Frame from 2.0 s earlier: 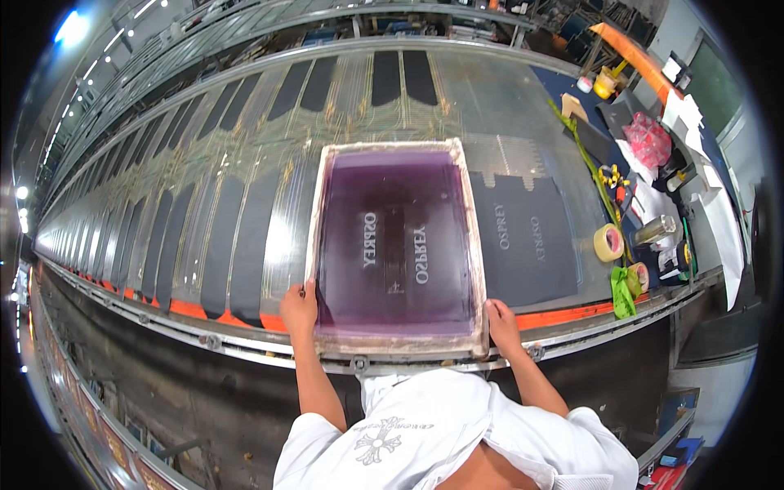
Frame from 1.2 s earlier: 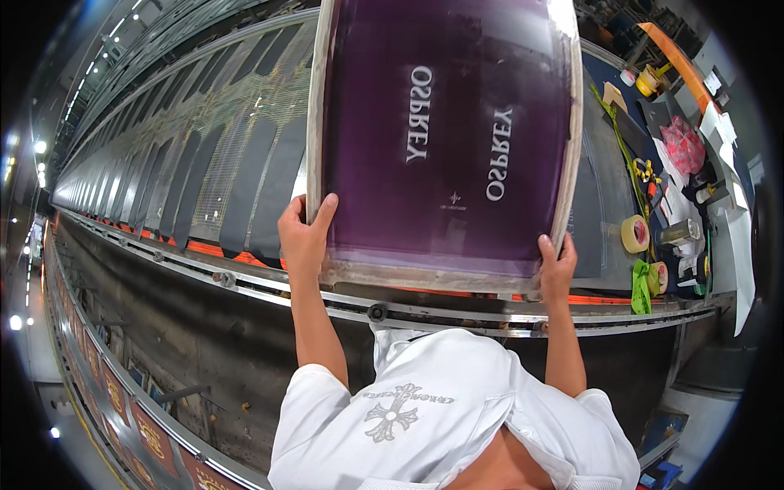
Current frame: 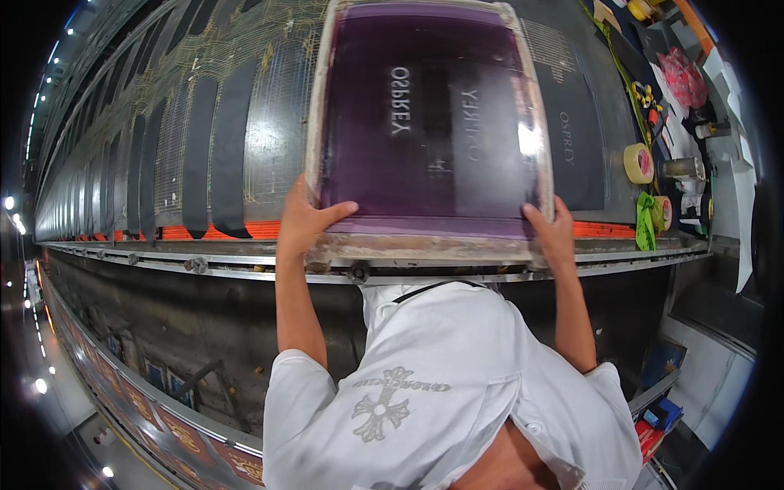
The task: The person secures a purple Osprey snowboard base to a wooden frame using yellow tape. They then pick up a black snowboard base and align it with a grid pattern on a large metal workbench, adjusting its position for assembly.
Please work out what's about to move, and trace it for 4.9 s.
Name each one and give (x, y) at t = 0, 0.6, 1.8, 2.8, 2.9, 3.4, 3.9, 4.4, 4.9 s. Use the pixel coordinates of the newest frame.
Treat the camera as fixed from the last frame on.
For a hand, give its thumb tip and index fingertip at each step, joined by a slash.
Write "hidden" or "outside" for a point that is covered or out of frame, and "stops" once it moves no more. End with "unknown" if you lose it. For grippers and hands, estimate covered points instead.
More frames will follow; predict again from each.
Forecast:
purple printing screen in wooden frame: (429, 125) (406, 142) stops
yellowish tape roll: (638, 163) (638, 163) (501, 247) (559, 259) (552, 244) (568, 246) (567, 261) (451, 99) (451, 99)
clear tape strip: hidden hidden hidden hidden hidden hidden hidden (173, 403) (428, 261)
left hand: (354, 203)/(327, 171) (324, 234)/(311, 204) (440, 228)/(468, 227) (310, 230)/(310, 226) (313, 218)/(311, 217) (181, 260)/(185, 256) (98, 364)/(93, 349) (113, 372)/(106, 351) (340, 256)/(334, 260)
right hand: (527, 206)/(533, 196) (577, 189)/(584, 184) (550, 236)/(522, 238) (545, 251)/(537, 236) (544, 237)/(538, 226) (561, 275)/(558, 265) (568, 329)/(574, 341) (434, 239)/(426, 143) (556, 273)/(558, 270)

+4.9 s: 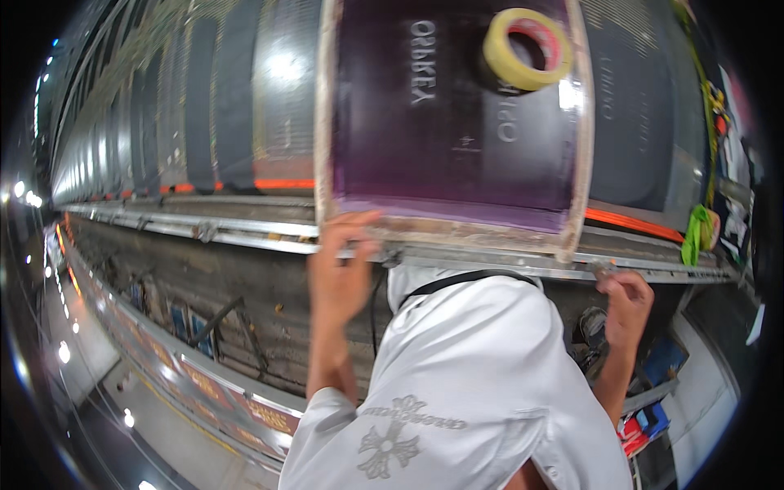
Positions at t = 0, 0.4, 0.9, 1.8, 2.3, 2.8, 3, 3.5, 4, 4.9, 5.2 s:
clear tape strip: (478, 251) (521, 247) (457, 197) (465, 190) (461, 183) (472, 221) (427, 237) (430, 248) (460, 187) (463, 184) (467, 184)
left hand: (374, 237)/(365, 240) (435, 241)/(428, 231) (344, 194)/(334, 196) (338, 183)/(297, 150) (341, 181)/(300, 148) (343, 231)/(315, 186) (281, 248)/(242, 208) (295, 241)/(257, 200) (345, 186)/(301, 152) stops
right hand: (607, 284)/(610, 280) (640, 284)/(640, 276) (577, 207)/(578, 201) (567, 210)/(574, 210) (559, 207)/(563, 211) (586, 280)/(596, 277) (520, 266)/(536, 262) (527, 258)/(541, 258) (568, 204)/(573, 209) (560, 204)/(568, 210) (581, 194)/(604, 177)

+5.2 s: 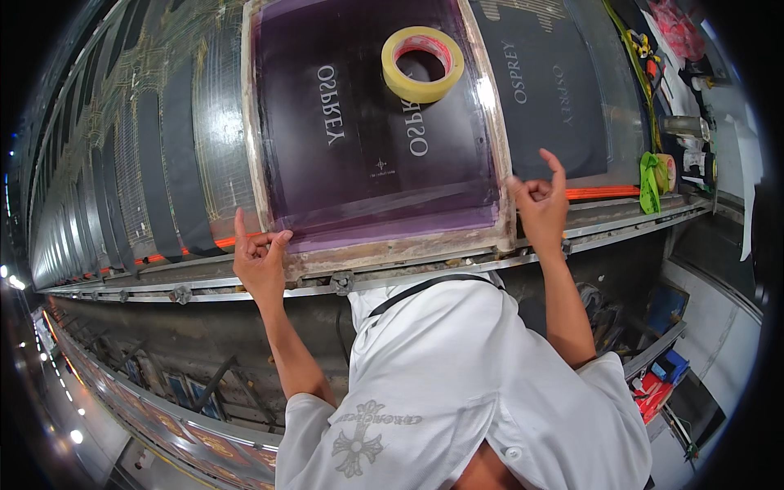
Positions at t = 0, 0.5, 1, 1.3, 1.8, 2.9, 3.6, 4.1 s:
yellowish tape roll: (423, 64) (427, 63) (506, 223) (480, 213) (390, 207) (479, 172) (479, 247) (470, 265)
clear tape strip: (394, 203) (387, 198) (386, 201) (383, 196) (344, 204) hidden hidden hidden
left hand: (287, 230)/(242, 209) (289, 224)/(248, 202) (289, 224)/(249, 203) (288, 222)/(252, 200) (293, 220)/(256, 201) (281, 213)/(264, 208) (473, 282)/(468, 204) (451, 283)/(442, 237)
right hand: (510, 181)/(531, 157) (456, 84)/(450, 64) (492, 262)/(498, 242) (468, 252)/(469, 234) (387, 252)/(378, 236) (461, 211)/(462, 192) (489, 304)/(489, 272) (475, 318)/(479, 292)

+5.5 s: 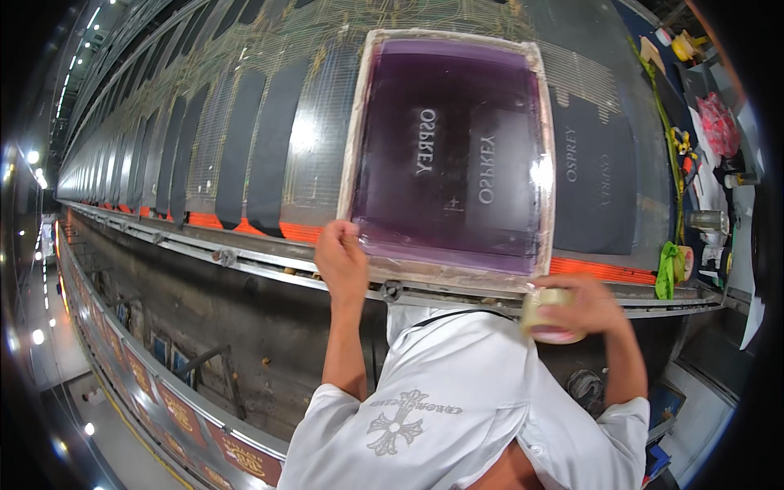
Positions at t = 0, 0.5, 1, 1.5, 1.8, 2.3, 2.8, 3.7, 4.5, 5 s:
yellowish tape roll: (551, 315) (576, 271) (601, 372) (504, 259) (501, 251) (501, 251) (501, 251) (501, 251) (521, 113) (501, 93)
clear tape strip: hidden hidden hidden (228, 312) (449, 139) (458, 97) (457, 97) (457, 93) (454, 80) (446, 76)
left hand: (350, 229)/(351, 229) (271, 234)/(272, 230) (100, 345)/(105, 335) (121, 261)/(125, 243) (184, 152)/(190, 144) (374, 79)/(367, 82) (370, 84)/(365, 83) (369, 86)/(357, 75) (374, 83)/(361, 73) (378, 86)/(365, 74)
right hand: (541, 313)/(534, 289) (576, 277)/(574, 261) (603, 419)/(612, 418) (503, 299)/(540, 211) (588, 185)/(575, 165) (545, 94)/(548, 102) (538, 103)/(543, 111) (542, 107)/(550, 105) (509, 158)/(517, 141) (482, 116)/(489, 102)

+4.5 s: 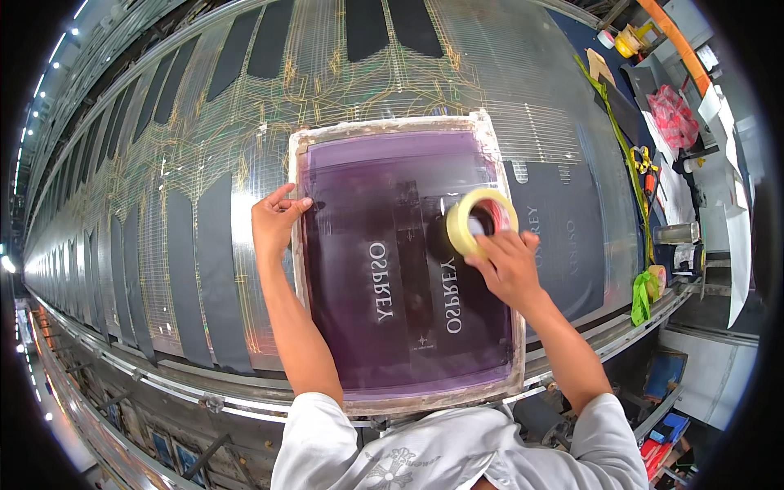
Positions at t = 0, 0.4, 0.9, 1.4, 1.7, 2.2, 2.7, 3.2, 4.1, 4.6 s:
yellowish tape roll: (481, 223) (456, 199) (370, 189) (311, 193) (357, 181) (526, 166) (540, 313) (497, 387) (524, 406) (588, 384)
clear tape strip: (402, 206) (391, 198) (408, 201) (390, 202) (419, 200) (419, 200) hidden hidden hidden hidden
left hand: (308, 202)/(291, 186) (313, 204)/(296, 187) (313, 201)/(299, 187) (261, 195)/(270, 185) (297, 187)/(277, 188) (295, 190)/(284, 185) (476, 296)/(503, 285) (472, 370)/(468, 364) (435, 131)/(432, 129) (112, 418)/(111, 415)
right hand: (472, 274)/(479, 256) (437, 228)/(443, 212) (354, 224)/(355, 206) (302, 226)/(303, 214) (336, 219)/(341, 202) (501, 180)/(510, 172) (593, 294)/(564, 310) (500, 401)/(510, 388) (527, 400)/(521, 379) (574, 404)/(578, 394)

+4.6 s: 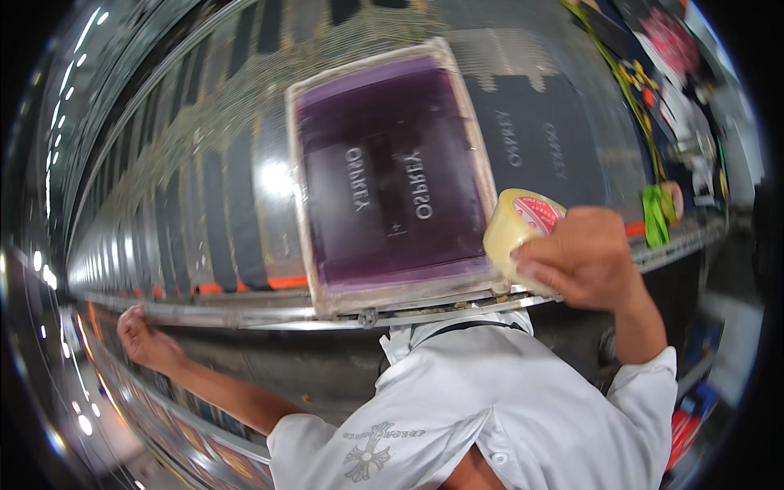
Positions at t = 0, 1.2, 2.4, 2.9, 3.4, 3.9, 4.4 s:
yellowish tape roll: (527, 239) (544, 153) (443, 235) stops
clear tape strip: hidden hidden (360, 483) (374, 185) (328, 183) (328, 192) (324, 191)
left hand: (138, 308)/(138, 306) (237, 486)/(237, 483) (270, 452)/(267, 450) (369, 296)/(360, 304) (356, 292)/(340, 298) (355, 294)/(330, 297) (356, 294)/(326, 295)
right hand: (518, 266)/(516, 250) (522, 247)/(516, 227) (410, 359)/(360, 322) (362, 71)/(367, 69) (315, 93)/(322, 88) (320, 96)/(327, 93) (316, 100)/(325, 95)

